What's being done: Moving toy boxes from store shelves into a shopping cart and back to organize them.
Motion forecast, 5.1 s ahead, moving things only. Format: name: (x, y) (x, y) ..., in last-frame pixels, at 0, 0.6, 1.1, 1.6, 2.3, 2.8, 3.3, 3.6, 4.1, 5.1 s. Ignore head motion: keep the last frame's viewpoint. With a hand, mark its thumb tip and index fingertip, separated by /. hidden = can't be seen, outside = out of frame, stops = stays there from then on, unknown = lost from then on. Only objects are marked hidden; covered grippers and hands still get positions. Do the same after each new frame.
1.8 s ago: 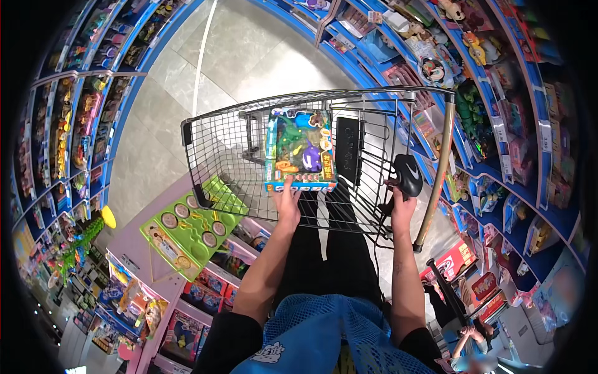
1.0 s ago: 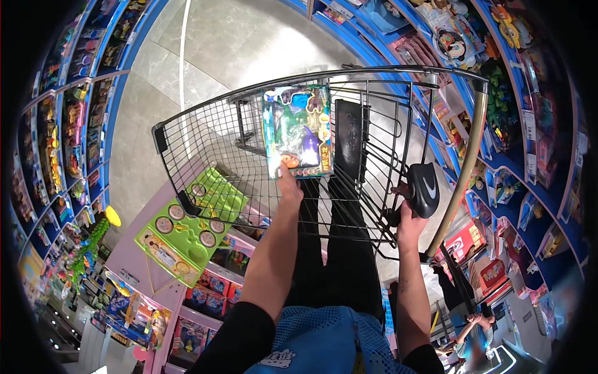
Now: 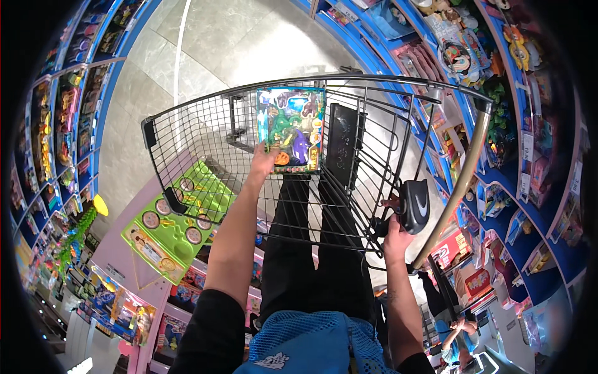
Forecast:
teal dinosaur toy box: hidden hidden outside outside outside outside outside outside (178, 373) (191, 355)
black handheld barcode scanner: (413, 208) (403, 176) (456, 171) (216, 312) (179, 370) outside outside outside outside outside
left hand: (278, 147)/(260, 142) (273, 207)/(271, 202) (279, 277)/(276, 267) (251, 332)/(248, 324) outside outside outside outside outside outside
right hand: (392, 215)/(397, 198) (390, 188)/(386, 181) (419, 196)/(417, 187) (235, 314)/(233, 311) (196, 371)/(183, 370) outside outside outside outside outside

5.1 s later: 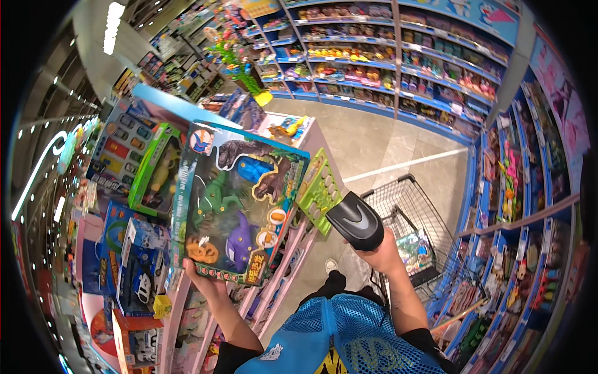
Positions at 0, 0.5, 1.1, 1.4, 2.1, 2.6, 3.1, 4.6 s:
teal dinosaur toy box: (238, 206) (327, 226) (340, 232) (345, 231) (384, 228) (403, 238) (410, 250) (405, 261)
black handheld barcode scanner: (356, 222) (412, 257) (418, 268) (428, 267) (415, 290) (421, 299) (413, 302) (411, 316)
left hand: (186, 261)/(189, 244) (277, 231)/(298, 225) (291, 229)/(306, 224) (298, 233)/(304, 226) (356, 218)/(348, 204) (381, 230)/(375, 222) (393, 243)/(387, 237) (385, 258)/(383, 247)
right hand: (350, 250)/(353, 230) (410, 278)/(419, 261) (418, 288)/(425, 271) (423, 285)/(432, 270) (407, 297)/(412, 300) (411, 302)/(421, 302) (403, 302)/(410, 302) (401, 311)/(408, 309)

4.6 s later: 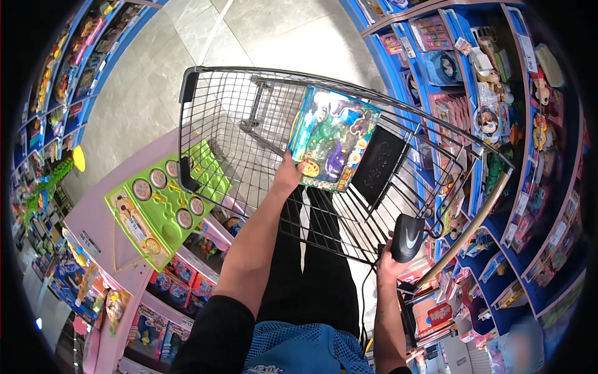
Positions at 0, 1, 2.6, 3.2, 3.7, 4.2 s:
teal dinosaur toy box: (334, 139) (329, 139) (342, 193) stops
black handheld barcode scanner: (406, 238) (401, 227) (413, 232) (303, 333) (231, 362) (219, 369)
left hand: (306, 165)/(290, 152) (296, 174)/(283, 160) (286, 288)/(285, 276) (252, 350)/(249, 338) (240, 372)/(236, 364) (234, 373)/(229, 366)
right hand: (389, 240)/(397, 231) (387, 236)/(395, 226) (410, 254)/(415, 233) (326, 339)/(322, 326) (258, 365)/(251, 358) (238, 373)/(230, 367)

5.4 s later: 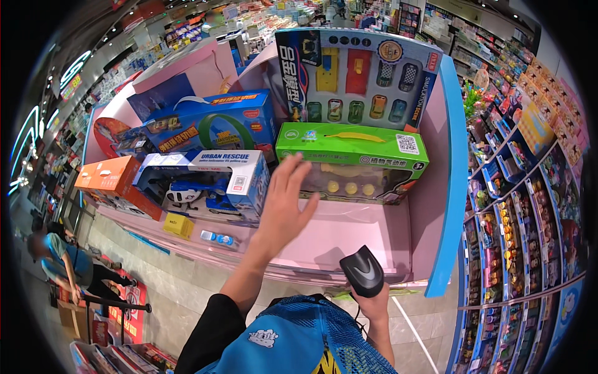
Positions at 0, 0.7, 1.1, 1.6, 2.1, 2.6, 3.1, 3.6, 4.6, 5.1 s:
green shooter toy box: (351, 164) (350, 167) (354, 194) (359, 211) (350, 231) (348, 239) (350, 254) (378, 293) (345, 307) (335, 315)
black handheld barcode scanner: (363, 271) (373, 263) (374, 270) (373, 276) (365, 297) (333, 332) (343, 362) outside outside outside
left hand: (313, 196)/(308, 167) (303, 185)/(292, 154) (301, 214)/(290, 167) (296, 232)/(299, 191) (293, 251)/(291, 218) (288, 252)/(285, 221) (274, 267)/(266, 236) (276, 306)/(290, 267) (319, 283)/(319, 289) (318, 288)/(317, 292)
right hand: (349, 289)/(356, 274) (364, 281)/(370, 262) (365, 288)/(371, 268) (363, 293)/(370, 274) (346, 311)/(356, 298) (313, 339)/(327, 333) (322, 365)/(333, 361) outside outside outside

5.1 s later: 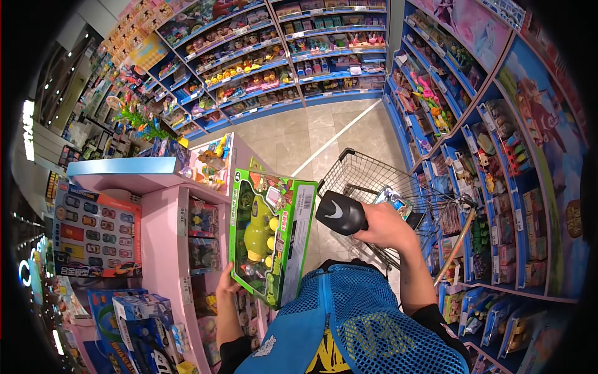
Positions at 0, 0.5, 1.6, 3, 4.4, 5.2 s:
green shooter toy box: (271, 237) (266, 217) (371, 208) (392, 217) (388, 222) (387, 222)
black handheld barcode scanner: (341, 213) (385, 206) (412, 248) (407, 233) (411, 227) (410, 224)
left hand: (230, 260)/(241, 259) (233, 252)/(242, 250) (336, 214)/(334, 217) (368, 233)/(358, 234) (364, 220)/(363, 219) (363, 220)/(361, 221)
right hand: (353, 233)/(352, 211) (385, 229)/(389, 211) (406, 254)/(405, 256) (401, 236)/(402, 236) (406, 229)/(407, 232) (405, 226)/(407, 232)

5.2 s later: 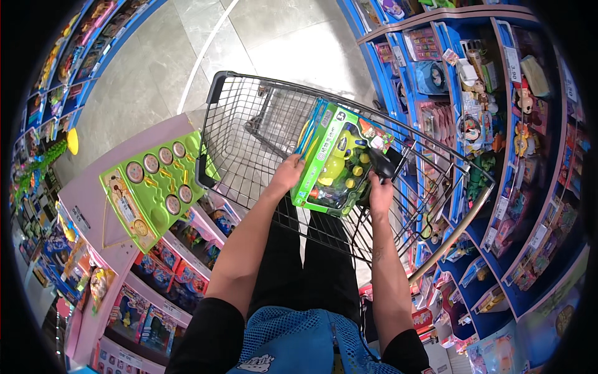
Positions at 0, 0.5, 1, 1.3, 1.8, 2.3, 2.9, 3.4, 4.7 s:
black handheld barcode scanner: (379, 165) (384, 191) (484, 254) (403, 291) (298, 326) (236, 345) (199, 360) (160, 369) (113, 343)
left hand: (301, 162)/(298, 156) (270, 192)/(272, 188) (278, 258)/(275, 248) (270, 299)/(265, 287) (252, 329)/(247, 318) (219, 339)/(214, 331) (204, 358)/(200, 355) outside outside
right hand: (372, 173)/(374, 174) (374, 212)/(379, 204) (457, 276)/(469, 258) (397, 312)/(407, 289) (319, 336)/(311, 323) (260, 357)/(244, 340) (216, 367)/(197, 357) (175, 371)/(166, 369) (118, 347)/(122, 344)

